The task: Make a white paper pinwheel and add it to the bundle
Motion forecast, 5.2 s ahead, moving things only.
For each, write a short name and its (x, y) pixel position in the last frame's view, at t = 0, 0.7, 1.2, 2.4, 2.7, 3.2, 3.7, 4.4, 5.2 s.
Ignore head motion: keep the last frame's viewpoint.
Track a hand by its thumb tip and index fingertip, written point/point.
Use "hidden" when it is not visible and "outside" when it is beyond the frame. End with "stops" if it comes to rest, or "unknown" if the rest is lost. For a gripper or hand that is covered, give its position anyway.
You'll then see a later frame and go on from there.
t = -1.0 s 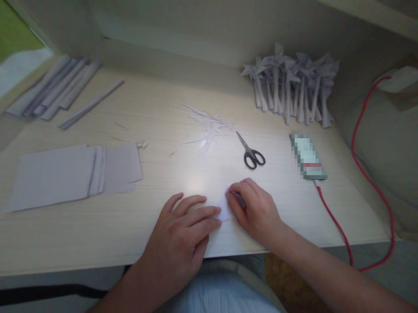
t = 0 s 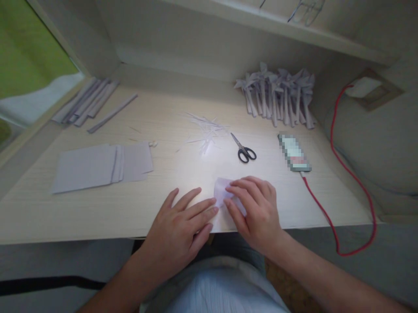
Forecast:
white paper square: (223, 200) (223, 195) (225, 190) (209, 167) (213, 147) (219, 151) (217, 147) (209, 140) (206, 140)
left hand: (210, 223)/(222, 212) (206, 228)/(219, 218) (217, 213)/(222, 199) (212, 135)/(211, 145) (211, 142)/(208, 150) (212, 146)/(209, 149) (213, 146)/(211, 153) (207, 141)/(203, 153) (198, 135)/(198, 149)
right hand: (228, 201)/(226, 190) (222, 231)/(230, 193) (229, 222)/(232, 194) (225, 173)/(224, 169) (217, 156)/(221, 152) (225, 148)/(230, 160) (215, 159)/(217, 167) (217, 155)/(218, 168) (218, 155)/(220, 168)

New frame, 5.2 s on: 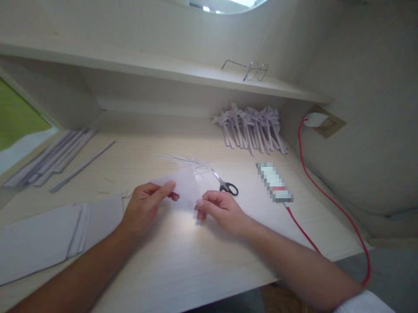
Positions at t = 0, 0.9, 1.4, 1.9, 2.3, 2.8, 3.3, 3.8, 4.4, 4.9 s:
white paper square: (184, 187) (187, 180) (192, 197) (191, 199) (190, 199) stops
left hand: (174, 184)/(176, 197) (180, 190)/(175, 201) (190, 204)/(190, 209) (184, 194)/(180, 206) (184, 193)/(179, 206) (183, 193)/(180, 203) (183, 193)/(179, 202) (182, 191)/(179, 202) (182, 191)/(177, 202) (185, 193)/(181, 201)
right hand: (197, 203)/(200, 217) (209, 186)/(210, 195) (214, 184)/(215, 192) (211, 186)/(212, 193) (211, 186)/(214, 195) (211, 188)/(214, 197) (210, 188)/(213, 198) (208, 189)/(213, 200) (204, 195)/(209, 204) (204, 197)/(208, 206)

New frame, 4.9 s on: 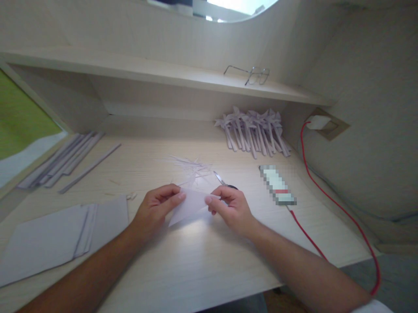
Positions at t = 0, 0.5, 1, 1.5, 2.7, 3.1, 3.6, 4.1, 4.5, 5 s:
white paper square: (191, 204) (192, 204) (191, 202) (194, 188) (182, 188) (180, 189) (169, 181) (180, 193) (162, 178) (161, 176)
black-handled scissors: (223, 183) (223, 183) (223, 183) (223, 183) (226, 188) (229, 190) (214, 188) (213, 196) (212, 203) (208, 208)
left hand: (188, 195)/(184, 204) (190, 198)/(186, 205) (189, 197)/(186, 203) (182, 193)/(185, 195) (191, 197)/(186, 205) (189, 197)/(184, 207) (181, 189)/(179, 198) (194, 205)/(193, 205) (180, 187)/(176, 203) (179, 185)/(179, 196)
right hand: (206, 199)/(211, 209) (206, 199)/(210, 208) (206, 200)/(211, 209) (210, 190)/(213, 200) (232, 194)/(238, 194) (236, 198)/(243, 202) (209, 212)/(210, 203) (200, 214)/(206, 213) (201, 227)/(204, 218) (197, 225)/(211, 222)

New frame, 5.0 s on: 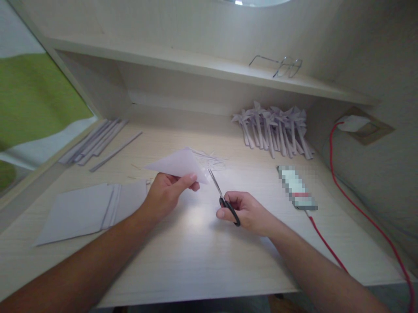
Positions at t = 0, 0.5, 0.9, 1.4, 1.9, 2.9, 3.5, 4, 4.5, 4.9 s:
white paper square: (182, 164) (180, 165) (182, 167) (182, 168) (182, 166) (185, 169) (188, 172) (191, 175) (195, 177) (205, 191)
black-handled scissors: (223, 201) (220, 206) (221, 206) (221, 205) (220, 203) (220, 202) (221, 202) (221, 201) (224, 195) (237, 187)
left hand: (198, 175)/(197, 186) (200, 178)/(196, 180) (203, 178)/(200, 183) (203, 178)/(198, 189) (202, 180)/(198, 192) (199, 178)/(197, 191) (200, 179)/(195, 194) (202, 182)/(197, 198) (205, 187)/(200, 201) (213, 209)/(210, 210)
right hand: (213, 216)/(226, 215) (210, 224)/(224, 220) (210, 222)/(225, 219) (211, 219)/(226, 219) (211, 221)/(228, 219) (210, 216)/(229, 217) (212, 215)/(229, 217) (211, 214)/(228, 216) (214, 208)/(226, 212) (220, 202)/(221, 192)

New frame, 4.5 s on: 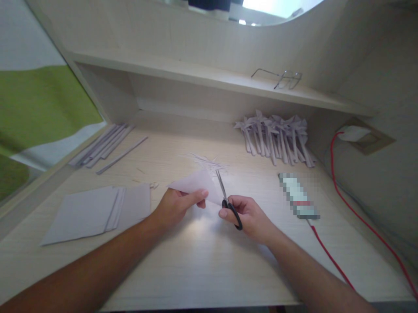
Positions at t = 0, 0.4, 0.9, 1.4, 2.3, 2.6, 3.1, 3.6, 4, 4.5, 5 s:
white paper square: (198, 183) (208, 196) (206, 193) (206, 190) (206, 189) (206, 190) (206, 189) (215, 201) (220, 207) (221, 206) (223, 202)
black-handled scissors: (227, 201) (240, 193) (242, 182) (254, 185) (247, 188) (247, 186) (247, 188) (247, 183) stops
left hand: (208, 192)/(202, 206) (215, 214)/(212, 216) (215, 205)/(203, 214) (213, 201)/(204, 209) (212, 200)/(204, 208) (212, 200)/(204, 208) (213, 200)/(205, 208) (219, 213)/(215, 217) (211, 194)/(204, 211) (212, 194)/(210, 197) (210, 192)/(209, 195)
right hand: (217, 213)/(228, 218) (222, 208)/(223, 198) (238, 189)/(240, 187) (257, 191)/(258, 194) (250, 194)/(253, 190) (249, 191)/(254, 195) (249, 192)/(250, 193) (225, 203)/(227, 202) (227, 200)/(234, 206) (229, 197)/(232, 205) (231, 195)/(229, 199)

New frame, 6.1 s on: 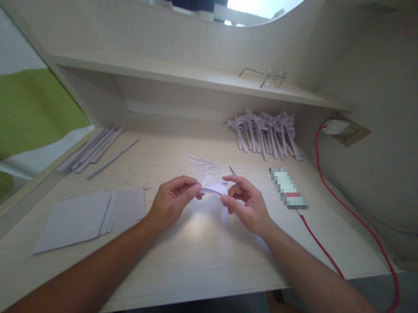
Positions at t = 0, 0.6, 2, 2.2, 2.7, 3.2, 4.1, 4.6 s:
white paper square: (214, 189) (215, 196) (205, 202) (203, 198) (204, 219) (223, 238) (219, 237) (217, 236)
left hand: (202, 187)/(201, 190) (203, 191)/(204, 194) (203, 195)/(199, 182) (202, 191)/(196, 178) (209, 209)/(210, 192) (209, 244)/(220, 241) (211, 246)/(207, 251) (209, 242)/(203, 252)
right hand: (222, 198)/(223, 180) (218, 198)/(220, 182) (216, 202)/(220, 220) (225, 195)/(222, 185) (225, 219)/(205, 215) (233, 247)/(227, 245) (231, 231)/(231, 239) (227, 226)/(229, 232)

